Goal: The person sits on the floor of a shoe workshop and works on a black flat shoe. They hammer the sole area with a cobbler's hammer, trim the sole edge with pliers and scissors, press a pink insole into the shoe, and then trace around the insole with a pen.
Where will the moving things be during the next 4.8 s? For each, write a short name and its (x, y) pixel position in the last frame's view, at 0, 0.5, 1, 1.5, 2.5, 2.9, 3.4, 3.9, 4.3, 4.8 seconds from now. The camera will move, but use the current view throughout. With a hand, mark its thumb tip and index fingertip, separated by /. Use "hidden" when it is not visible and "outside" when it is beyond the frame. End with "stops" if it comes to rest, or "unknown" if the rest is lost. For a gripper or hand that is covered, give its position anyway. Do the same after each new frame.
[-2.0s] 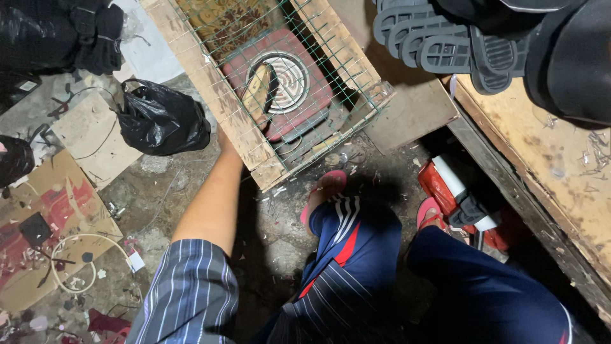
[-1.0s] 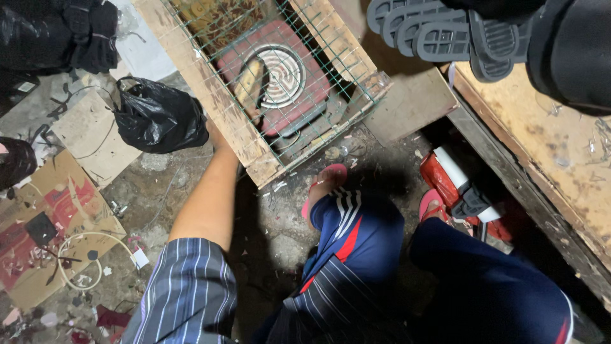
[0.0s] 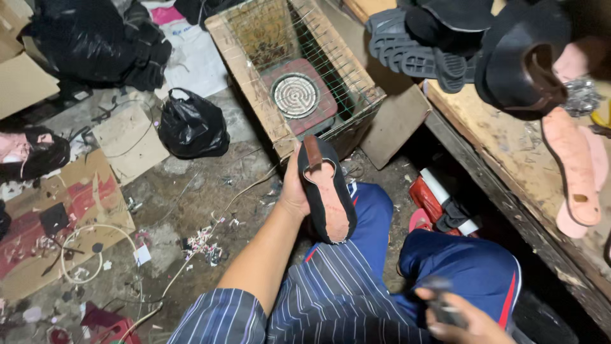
black flat shoe on wooden last: (327, 190) (318, 186) (340, 179) (345, 174) (340, 165) (342, 236) (344, 239) (350, 237) (350, 238) (352, 231)
gray-handled pincer pliers: (441, 301) (413, 279) (348, 238) (351, 229) (352, 225) (481, 249) (484, 298) (398, 204) (393, 197) (385, 189)
left hand: (292, 142)/(324, 149) (287, 124)/(304, 128) (341, 138)/(346, 148) (347, 138)/(352, 151) (336, 124)/(343, 138) (347, 159)/(357, 174) (357, 163)/(363, 173) (367, 163)/(369, 177) (366, 165)/(373, 179) (359, 161)/(363, 177)
right hand: (431, 323)/(418, 296) (400, 284)/(394, 262) (350, 234)/(326, 225) (357, 221)/(322, 213) (344, 225)/(331, 201) (470, 251)/(481, 245) (465, 319)/(481, 292) (396, 219)/(395, 211) (394, 212)/(404, 214) (383, 207)/(384, 222)

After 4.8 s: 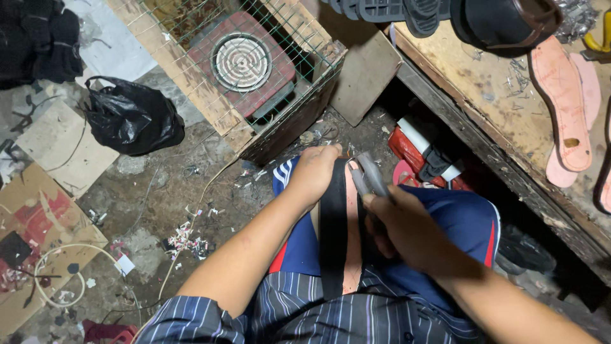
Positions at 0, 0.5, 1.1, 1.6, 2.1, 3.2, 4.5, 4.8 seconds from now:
black flat shoe on wooden last: (342, 227) (339, 230) (332, 233) (331, 191) (328, 188) (332, 181) (350, 190) (365, 190)
gray-handled pincer pliers: (369, 180) (371, 190) (469, 265) (421, 260) (374, 263) (349, 241) (463, 186) (420, 251)
left hand: (336, 148)/(344, 165) (336, 150)/(346, 162) (325, 149)/(332, 162) (321, 124)/(333, 131) (320, 130)/(328, 134) (331, 144)/(335, 151) (354, 188)/(337, 133) (367, 204)/(373, 158)
right hand: (370, 202)/(374, 217) (367, 207)/(368, 217) (480, 291)/(491, 276) (411, 272)/(415, 261) (380, 265)/(350, 236) (332, 231)/(324, 226) (474, 172)/(459, 161) (418, 268)/(409, 231)

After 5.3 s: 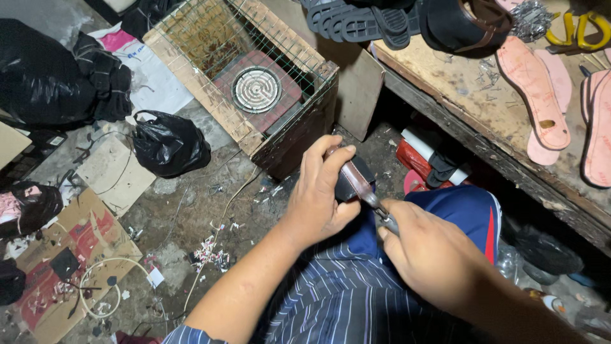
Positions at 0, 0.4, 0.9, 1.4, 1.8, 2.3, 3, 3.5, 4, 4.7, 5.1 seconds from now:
black flat shoe on wooden last: (353, 178) (336, 173) (328, 178) (333, 180) (330, 188) (327, 189) (322, 188) (325, 188) (316, 184) (324, 188) (402, 197)
gray-handled pincer pliers: (384, 216) (364, 204) (351, 217) (362, 205) (353, 201) (348, 211) (353, 223) (338, 210) (330, 206) (329, 210) (383, 236)
left hand: (355, 200)/(350, 148) (337, 187)/(335, 141) (325, 181)/(334, 152) (335, 193)/(347, 165) (326, 188)/(333, 165) (323, 195)/(329, 174) (320, 193)/(324, 174) (319, 195)/(318, 172) (311, 189)/(308, 168) (306, 194)/(304, 172) (365, 203)/(367, 189)
right hand: (384, 235)/(382, 206) (366, 217)/(377, 208) (347, 229)/(337, 222) (366, 226)/(363, 197) (347, 222)/(350, 208) (344, 219)/(358, 218) (336, 224)/(344, 225) (335, 218)/(348, 209) (322, 219)/(328, 217) (327, 225)/(341, 224) (399, 241)/(401, 232)

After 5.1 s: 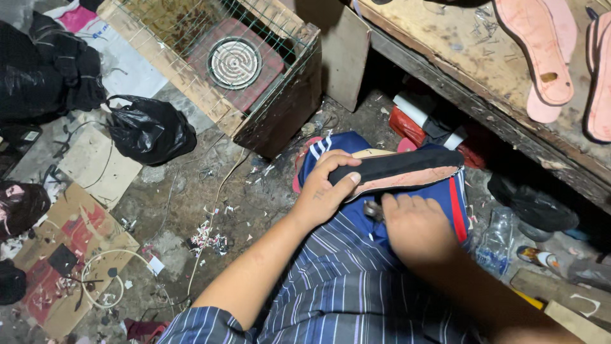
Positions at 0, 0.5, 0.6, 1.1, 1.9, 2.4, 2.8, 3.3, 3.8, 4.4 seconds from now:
black flat shoe on wooden last: (393, 170) (398, 170) (399, 171) (401, 167) (401, 169) (397, 169) (392, 174) (367, 193) (415, 213) (451, 184)
gray-handled pincer pliers: (375, 212) (439, 259) (439, 259) (439, 259) (439, 259) (439, 259) (439, 259) (428, 253) (477, 225) (477, 214)
wooden-handled cobbler's hammer: hidden hidden outside outside (396, 181) (414, 162) (603, 98) outside stops
left hand: (354, 179)/(357, 164) (358, 177)/(354, 161) (359, 179)/(354, 162) (363, 197)/(354, 144) (362, 193)/(357, 149) (362, 191)/(359, 149) (355, 195)/(351, 147) (367, 162)/(367, 119) (450, 203)/(467, 169) (455, 204)/(467, 181)
right hand: (392, 216)/(394, 206) (489, 216)/(500, 189) (565, 171)/(596, 164) (568, 180)/(575, 172) (410, 214)/(425, 208) (417, 207)/(427, 198) (585, 150)/outside (422, 273)/(431, 239) (467, 236)/(476, 204) (466, 227)/(472, 215)

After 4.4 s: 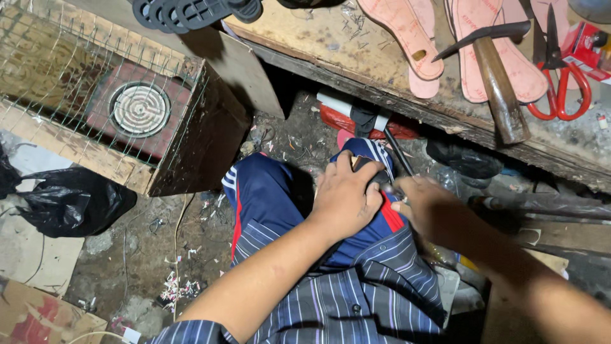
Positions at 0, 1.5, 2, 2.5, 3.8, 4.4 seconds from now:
black flat shoe on wooden last: (368, 174) (333, 223) (329, 233) (314, 228) (309, 194) (306, 192)
gray-handled pincer pliers: (399, 195) (382, 201) (361, 246) (340, 241) (389, 259) (389, 259)
wooden-handled cobbler's hammer: (496, 81) (496, 81) (496, 81) (496, 81) (484, 138) (445, 193)
left hand: (375, 193)/(381, 167) (368, 194)/(371, 175) (338, 242)/(334, 209) (328, 229)/(321, 206) (343, 222)/(333, 163) (335, 213)/(329, 166)
right hand: (395, 208)/(398, 195) (383, 220)/(390, 210) (359, 264)/(355, 228) (349, 262)/(356, 240) (457, 182)/(454, 158) (419, 229)/(436, 215)

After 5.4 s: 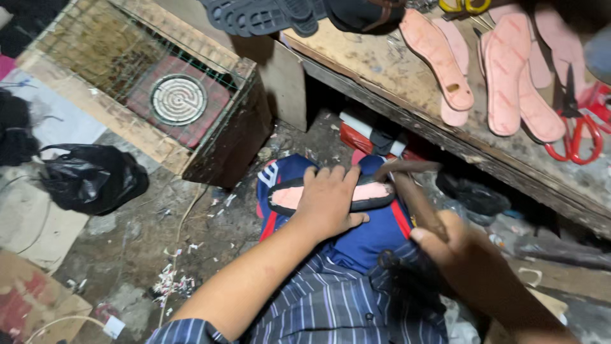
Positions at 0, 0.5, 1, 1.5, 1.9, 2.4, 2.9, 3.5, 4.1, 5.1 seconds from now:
black flat shoe on wooden last: (331, 196) (337, 169) (351, 184) (341, 177) (347, 194) (345, 194) (347, 190) (344, 184) (349, 188) (359, 193)
wooden-handled cobbler's hammer: (416, 198) (450, 198) (428, 191) (407, 184) (431, 208) (414, 201) (449, 205) (416, 209) (444, 205) (422, 204)
left hand: (363, 221)/(356, 169) (312, 138)/(317, 118) (292, 139)/(308, 146) (285, 139)/(296, 149) (316, 194)/(312, 179) (316, 196)/(310, 183) (318, 197)/(308, 182) (320, 182)/(307, 176) (318, 199)/(304, 182) (339, 213)/(331, 181)
right hand: (416, 242)/(427, 229) (439, 224)/(436, 212) (503, 229)/(518, 203) (408, 215)/(418, 188) (436, 235)/(444, 205) (419, 224)/(427, 198) (446, 227)/(460, 202) (418, 234)/(421, 212) (444, 224)/(454, 200) (425, 220)/(428, 198)

